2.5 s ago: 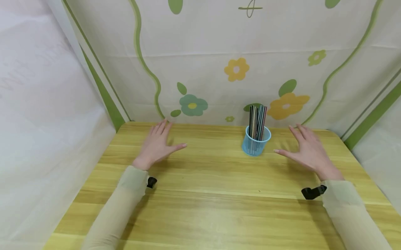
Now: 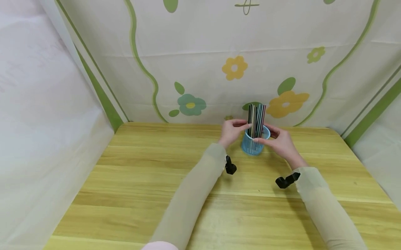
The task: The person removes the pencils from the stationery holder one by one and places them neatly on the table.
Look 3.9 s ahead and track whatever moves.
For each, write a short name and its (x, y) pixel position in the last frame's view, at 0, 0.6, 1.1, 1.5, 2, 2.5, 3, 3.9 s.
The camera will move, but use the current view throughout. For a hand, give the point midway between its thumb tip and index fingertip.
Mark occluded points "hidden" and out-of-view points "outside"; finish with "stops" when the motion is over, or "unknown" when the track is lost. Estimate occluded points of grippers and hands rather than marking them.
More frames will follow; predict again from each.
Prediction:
black pencil: (250, 128) (250, 128) (249, 127) (246, 125) (246, 120) (244, 111) (235, 108) (229, 130)
left hand: (251, 123) (252, 123) (251, 123) (249, 119) (248, 113) (244, 105) (236, 102) (230, 123)

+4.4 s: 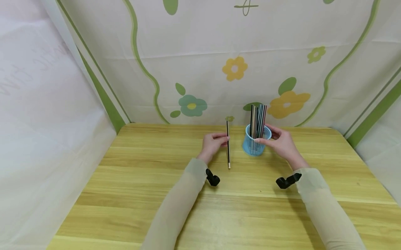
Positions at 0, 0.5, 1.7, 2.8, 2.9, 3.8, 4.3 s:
left hand: (229, 136) (229, 141) (231, 144) (232, 136) (234, 134) (251, 120) (252, 121)

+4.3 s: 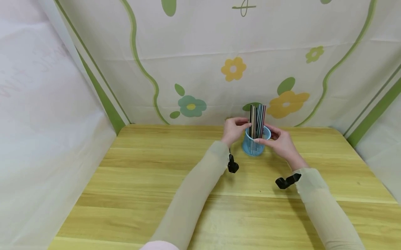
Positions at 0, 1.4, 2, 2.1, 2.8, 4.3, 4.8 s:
black pencil: (252, 128) (250, 126) (248, 120) (248, 119) (245, 112) (224, 130) (219, 142)
left hand: (252, 121) (251, 120) (250, 115) (250, 114) (245, 105) (225, 124) (220, 135)

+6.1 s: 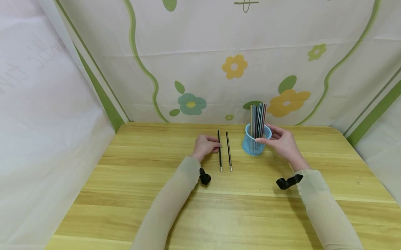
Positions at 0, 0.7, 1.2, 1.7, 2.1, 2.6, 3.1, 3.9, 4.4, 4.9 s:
black pencil: (220, 151) (220, 150) (220, 151) (220, 151) (221, 138) stops
left hand: (220, 143) (221, 144) (221, 145) (220, 144) (221, 132) (239, 121) (251, 118) (254, 123) (254, 122) (253, 118)

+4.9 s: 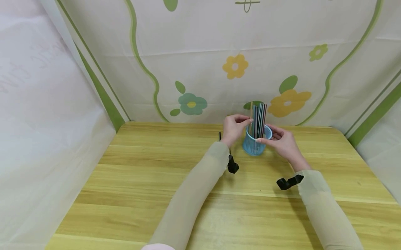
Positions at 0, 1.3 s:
tan wooden pencil: (251, 123) (242, 108)
left hand: (253, 119) (242, 102)

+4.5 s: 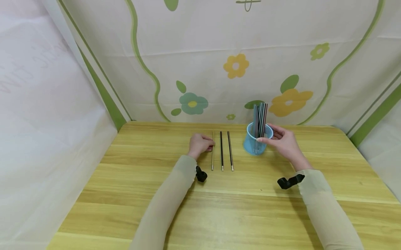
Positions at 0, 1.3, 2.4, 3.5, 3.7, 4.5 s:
left hand: (214, 143) (214, 144) (214, 144) (234, 125) (242, 122) (257, 121)

